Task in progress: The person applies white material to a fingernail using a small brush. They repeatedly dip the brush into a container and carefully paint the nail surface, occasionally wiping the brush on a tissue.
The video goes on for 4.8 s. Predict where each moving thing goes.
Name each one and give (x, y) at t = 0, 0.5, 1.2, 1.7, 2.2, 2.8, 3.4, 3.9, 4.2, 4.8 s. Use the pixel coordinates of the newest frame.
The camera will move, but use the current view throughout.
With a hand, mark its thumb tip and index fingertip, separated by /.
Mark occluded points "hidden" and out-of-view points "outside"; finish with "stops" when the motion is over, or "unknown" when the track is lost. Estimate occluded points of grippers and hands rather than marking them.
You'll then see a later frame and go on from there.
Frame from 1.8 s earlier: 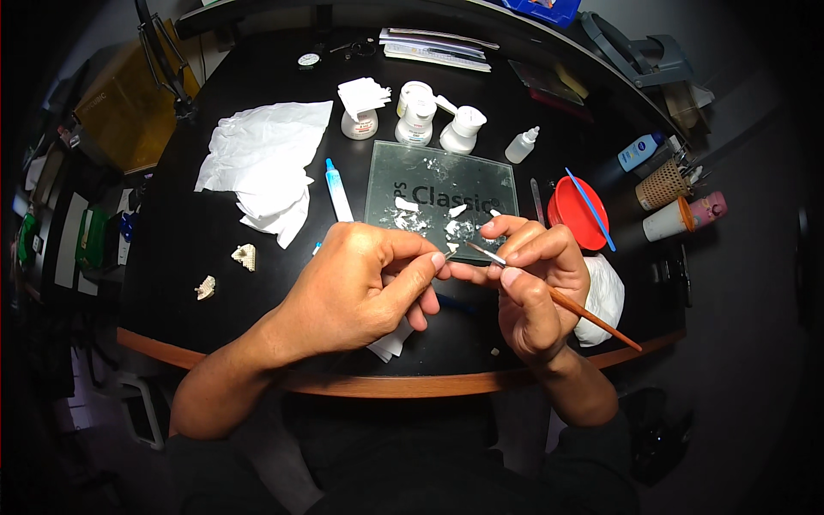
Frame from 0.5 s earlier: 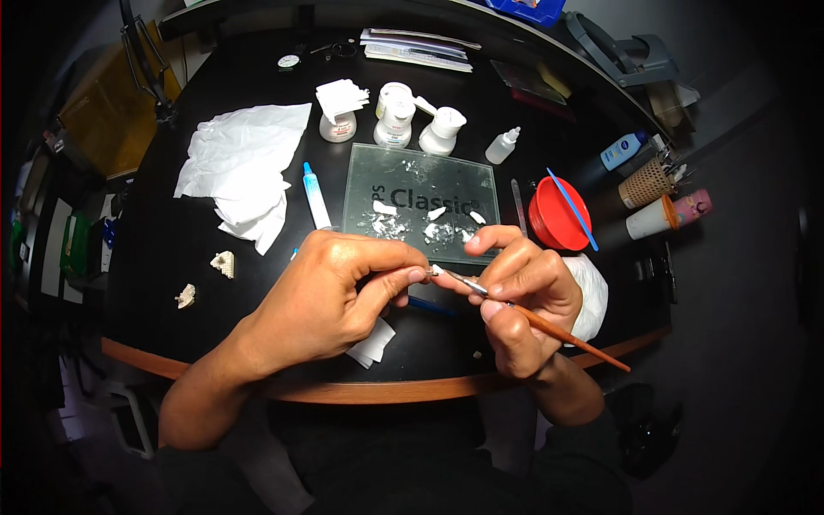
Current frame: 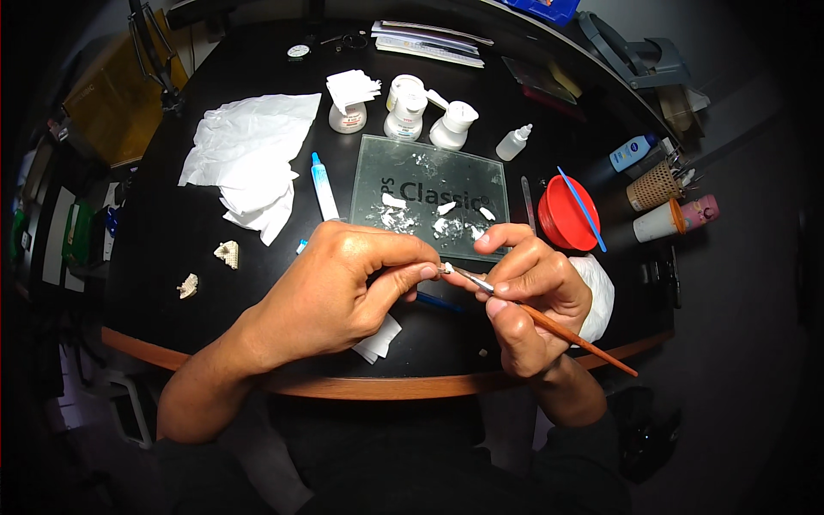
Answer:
wooden-handled fine brush: (545, 321) (548, 297) (528, 269) (482, 269) (474, 266) (478, 266) (477, 265) (477, 264) (480, 263) (525, 311)
small white dental crown on a pin: (447, 268) (443, 257) (388, 192) (392, 198) (395, 200) (398, 201) (400, 202) (400, 203) (399, 202) (440, 255)
left hand: (422, 267)/(432, 269) (423, 265)/(429, 276) (370, 200)/(371, 202) (372, 204)/(371, 206) (372, 207)/(370, 210) (375, 210)/(373, 214) (376, 210)/(376, 212) (375, 210)/(376, 214) (377, 209)/(380, 213) (416, 254)/(436, 251)
right hand: (494, 300)/(502, 299) (505, 279)/(511, 267) (466, 245)/(471, 238) (428, 243)/(427, 236) (422, 244)/(423, 237) (425, 245)/(425, 236) (422, 244)/(423, 236) (423, 245)/(424, 236) (424, 241)/(426, 233) (485, 289)/(489, 265)

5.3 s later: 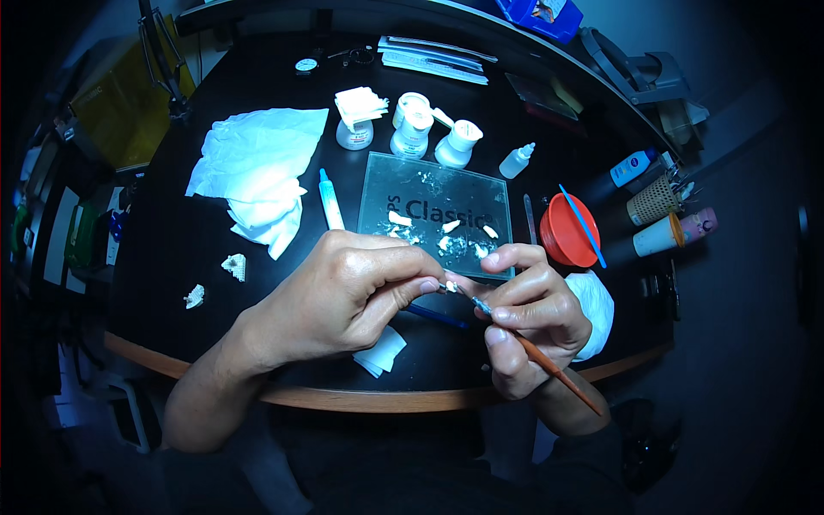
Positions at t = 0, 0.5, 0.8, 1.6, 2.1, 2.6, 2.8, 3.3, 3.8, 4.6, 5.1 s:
right hand: (489, 324)/(493, 316) (489, 321)/(492, 315) (490, 322)/(494, 313) (491, 325)/(495, 317) (491, 323)/(495, 315) (490, 323)/(494, 314) (492, 322)/(495, 314) (497, 332)/(503, 322) (488, 335)/(495, 333) stops

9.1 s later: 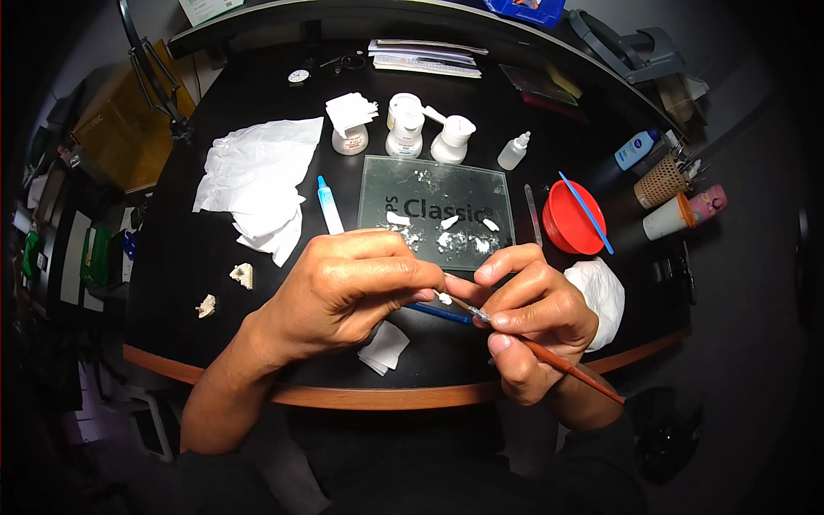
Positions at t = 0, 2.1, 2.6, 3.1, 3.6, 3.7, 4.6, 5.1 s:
wooden-handled fine brush: (536, 349) (527, 350) (523, 351) (523, 351) (529, 338) (531, 334) (544, 321) (479, 294)
small white dental crown on a pin: (444, 299) (446, 290) (445, 287) (443, 289) (442, 284) (441, 284) (449, 278) (370, 179)
left hand: (421, 296)/(431, 287) (424, 292)/(427, 287) (422, 291)/(429, 287) (422, 290)/(428, 287) (417, 291)/(425, 287) (417, 291)/(425, 288) (421, 286)/(426, 292) (351, 193)/(361, 203)
right hand: (492, 332)/(496, 325) (487, 326)/(491, 319) (484, 324)/(486, 320) (484, 324)/(486, 320) (489, 319)/(495, 313) (489, 317)/(494, 309) (503, 303)/(500, 291) (429, 269)/(430, 262)

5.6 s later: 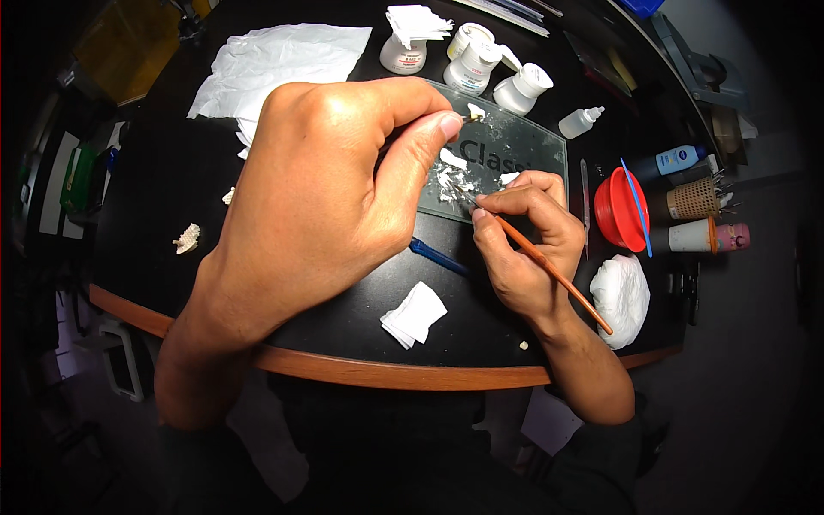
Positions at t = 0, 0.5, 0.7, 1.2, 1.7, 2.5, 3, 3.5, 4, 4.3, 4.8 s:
wooden-handled fine brush: (533, 252) (536, 253) (533, 252) (535, 247) (605, 312) (589, 332) (591, 333) (607, 337) stops
small white dental crown on a pin: (475, 112) (481, 121) (481, 119) (479, 126) (509, 219) (509, 242) (512, 245) (516, 258) stops
left hand: (429, 121)/(431, 135) (437, 128)/(439, 136) (438, 126)/(441, 134) (450, 137)/(452, 154) (488, 213)/(508, 214) (483, 236)/(510, 233) (487, 238)/(511, 235) (488, 248)/(508, 242) stops
right hand: (479, 216)/(481, 206) (480, 219)/(481, 206) (474, 215)/(477, 205) (481, 210)/(484, 199) (567, 278)/(582, 242) (545, 293)/(561, 288) (547, 297)/(565, 293) (560, 306)/(579, 301) stops

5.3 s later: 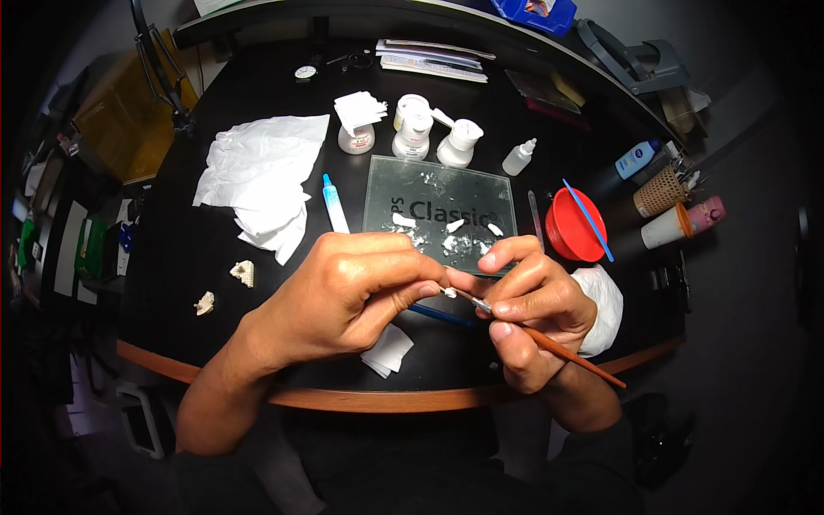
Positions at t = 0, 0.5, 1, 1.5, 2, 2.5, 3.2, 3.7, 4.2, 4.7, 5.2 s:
wooden-handled fine brush: (539, 339) (539, 340) (537, 341) (535, 342) (535, 345) (534, 342) (530, 342) (530, 340) (534, 341) (534, 342) (522, 354)

